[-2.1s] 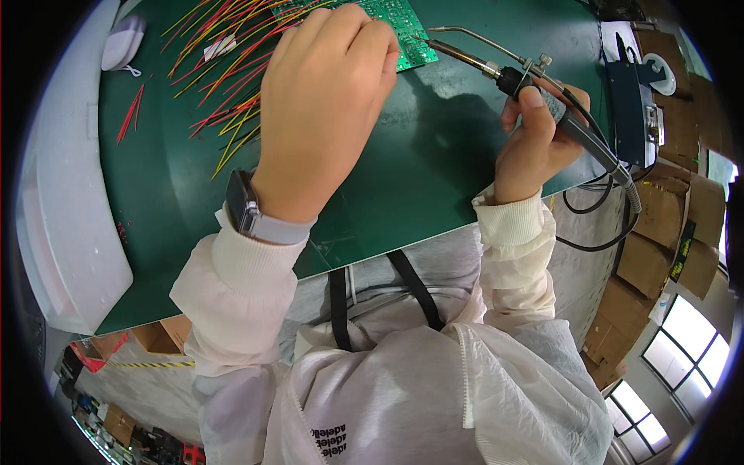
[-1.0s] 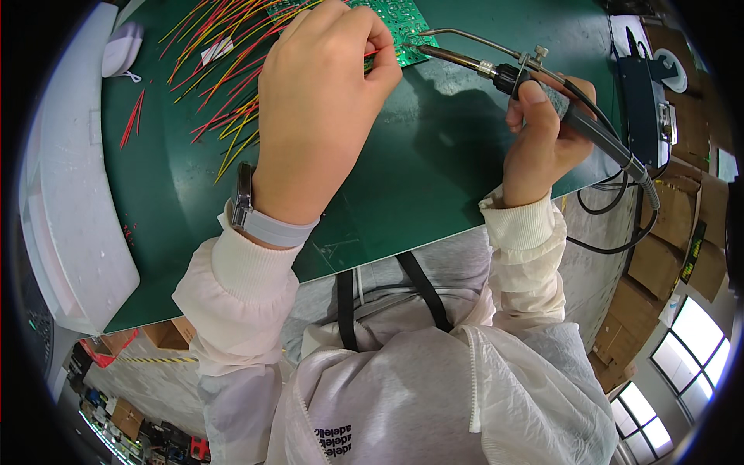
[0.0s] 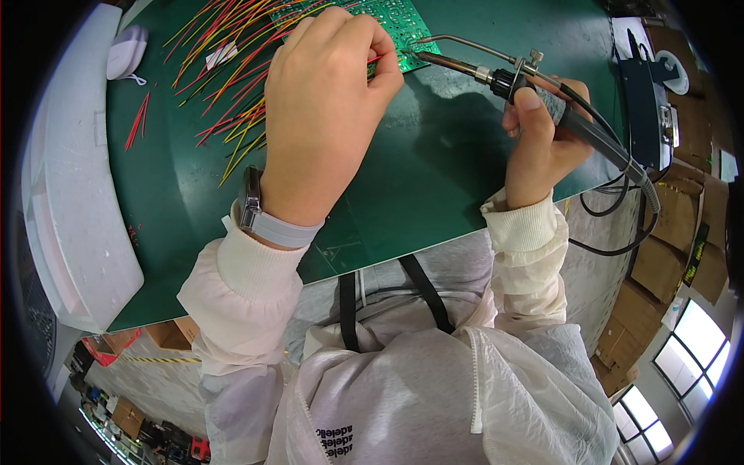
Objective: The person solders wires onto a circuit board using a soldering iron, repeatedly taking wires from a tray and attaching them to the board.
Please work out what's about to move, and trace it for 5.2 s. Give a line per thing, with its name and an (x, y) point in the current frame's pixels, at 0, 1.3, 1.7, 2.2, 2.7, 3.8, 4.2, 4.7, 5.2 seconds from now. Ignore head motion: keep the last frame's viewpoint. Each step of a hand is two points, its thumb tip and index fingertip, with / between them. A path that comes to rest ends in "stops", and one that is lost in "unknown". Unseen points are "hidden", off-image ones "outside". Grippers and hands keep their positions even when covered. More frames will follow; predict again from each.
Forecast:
soldering iron with solder feeder: (528, 92) (521, 106) (535, 106) (544, 97) (551, 74) (542, 63) (542, 65) (543, 61) (548, 8)
short red wire: hidden hidden hidden hidden hidden hidden hidden (154, 101) outside
left hand: (393, 62)/(389, 52) (374, 58)/(370, 50) (371, 57)/(369, 52) (380, 56)/(370, 57) (390, 90)/(384, 86) (66, 203)/(61, 194) (146, 102)/(139, 97) (142, 95)/(144, 98) outside
right hand: (516, 89)/(525, 84) (504, 110)/(541, 96) (525, 110)/(555, 102) (520, 94)/(548, 93) (529, 69)/(547, 69) (525, 59)/(539, 59) (531, 57)/(541, 58) (530, 56)/(541, 60) outside/(534, 1)

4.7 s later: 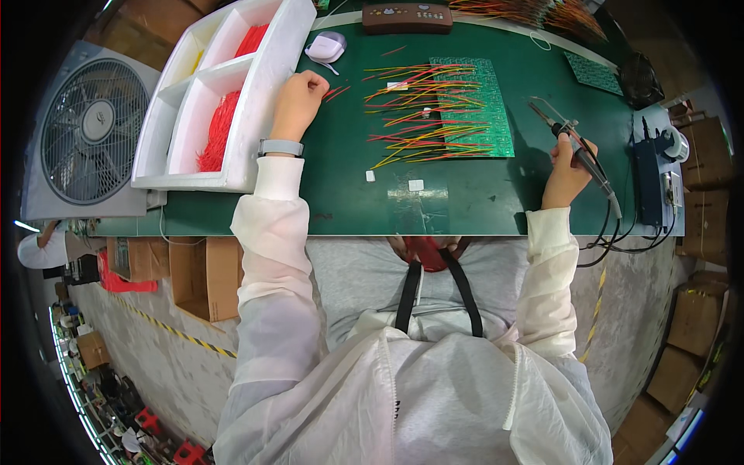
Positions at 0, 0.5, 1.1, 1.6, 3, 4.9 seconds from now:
soldering iron with solder feeder: (570, 138) (577, 105) (556, 99) (553, 101) (547, 104) (544, 106)
short red wire: (328, 92) (470, 62) (471, 71) (467, 73) (469, 74) hidden
left hand: (323, 82)/(321, 85) (471, 59)/(468, 55) (481, 73)/(475, 70) stops
right hand: (562, 135)/(569, 138) (563, 97)/(570, 101) (543, 90)/(549, 96) (544, 91)/(548, 97) (536, 98)/(545, 99) (532, 101)/(544, 102)

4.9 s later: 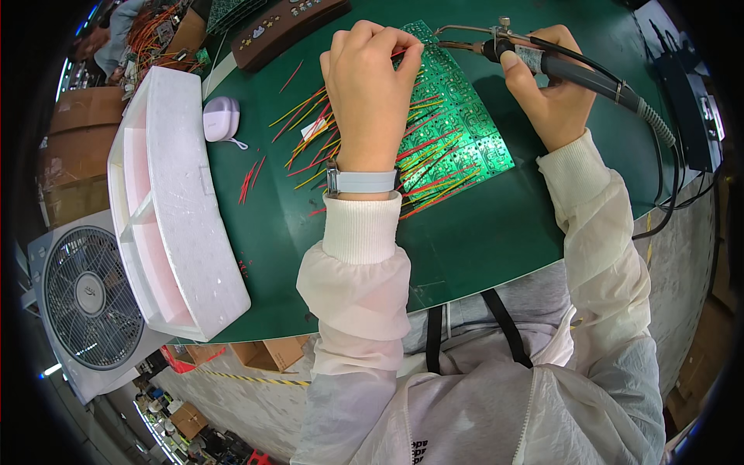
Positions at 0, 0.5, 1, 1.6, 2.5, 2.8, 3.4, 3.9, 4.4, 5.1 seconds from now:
soldering iron with solder feeder: (525, 56) (528, 55) (526, 56) (561, 23) (572, 74) (578, 66) (565, 74) (553, 83) stops
short red wire: hidden hidden hidden hidden (367, 63) (418, 70) (412, 76) stops
right hand: (504, 56)/(523, 48) (508, 55)/(526, 46) (507, 55)/(526, 44) (534, 19)/(552, 6) (559, 65)/(558, 59) (576, 55)/(566, 65) (551, 68)/(558, 61) (536, 77)/(546, 67) (533, 77)/(543, 67) (535, 84)/(549, 68)

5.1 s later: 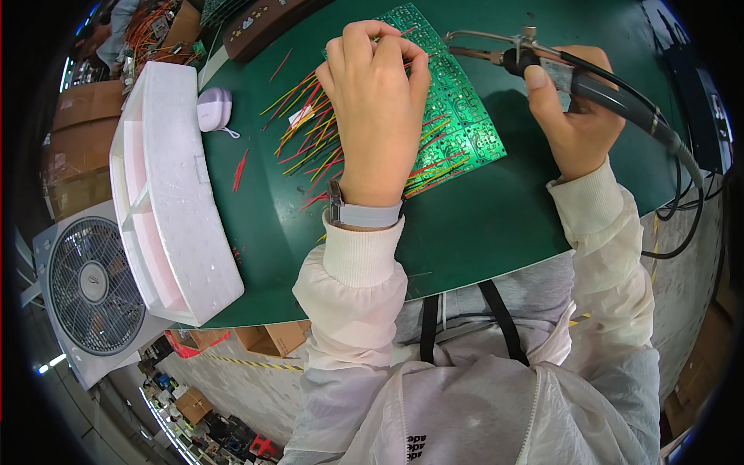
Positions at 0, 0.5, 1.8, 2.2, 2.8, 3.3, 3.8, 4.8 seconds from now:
soldering iron with solder feeder: (549, 71) (556, 71) (546, 69) (567, 59) (569, 54) (570, 55) (576, 90) (574, 97)
short red wire: (408, 63) (393, 61) (411, 56) (389, 76) hidden hidden hidden hidden
short red wire: hidden hidden hidden hidden (245, 151) (245, 147) (340, 87) (449, 83)
left hand: (417, 62)/(409, 61) (413, 54)/(406, 47) (423, 56)/(416, 50) (280, 85)/(269, 82) (241, 156)/(238, 159) (239, 142)/(236, 145) (324, 102)/(321, 90) (437, 91)/(432, 91)
right hand: (532, 66)/(548, 51) (534, 65)/(549, 53) (525, 69)/(543, 55) (550, 54)/(563, 45) (551, 49)/(562, 41) (552, 50)/(562, 41) (557, 92)/(569, 75) (560, 89)/(564, 82)

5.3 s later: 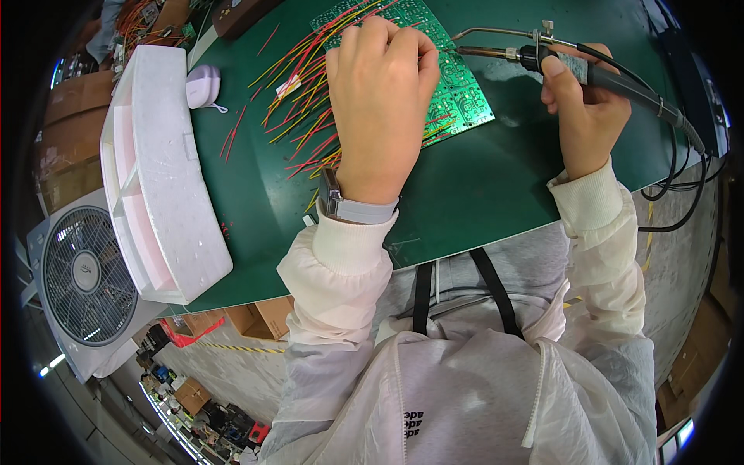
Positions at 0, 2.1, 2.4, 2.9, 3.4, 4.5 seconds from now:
short red wire: (441, 50) (414, 60) stops

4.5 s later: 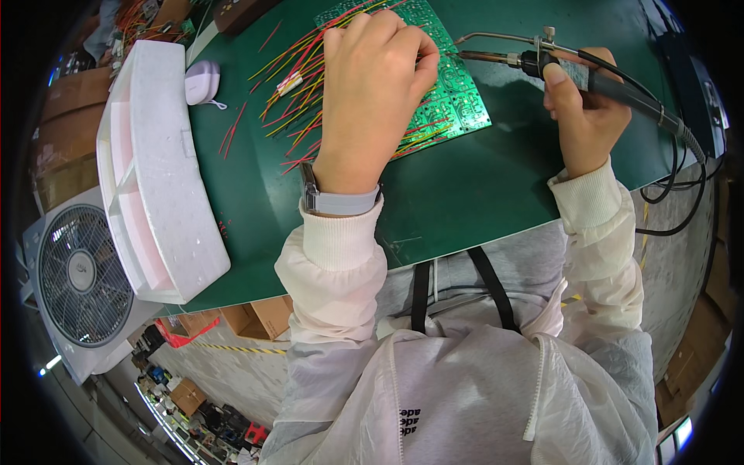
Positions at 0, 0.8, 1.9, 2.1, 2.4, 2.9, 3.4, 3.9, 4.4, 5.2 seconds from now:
soldering iron with solder feeder: (564, 71) (560, 83) (578, 47) (584, 49) (590, 67) (577, 64) (585, 75) (580, 97) (577, 92) (572, 99)
green circuit board with wires: (414, 70) (414, 70) (414, 70) (414, 70) (414, 70) (414, 70) (395, 42) (403, 51) stops
short red wire: hidden hidden (236, 123) (237, 116) (237, 120) (279, 102) (347, 82) (446, 68) stops
left hand: (426, 57)/(422, 54) (423, 58)/(418, 61) (224, 129)/(220, 126) (228, 126)/(225, 126) (226, 129)/(225, 130) (427, 81)/(421, 79) (436, 71)/(432, 64) stops
right hand: (550, 64)/(559, 57) (535, 83)/(553, 69) (553, 44)/(570, 36) (559, 44)/(575, 38) (568, 63)/(582, 56) (554, 65)/(572, 54) (559, 71)/(579, 64) (570, 87)/(580, 86) (568, 80)/(574, 80) (549, 97)/(575, 93)

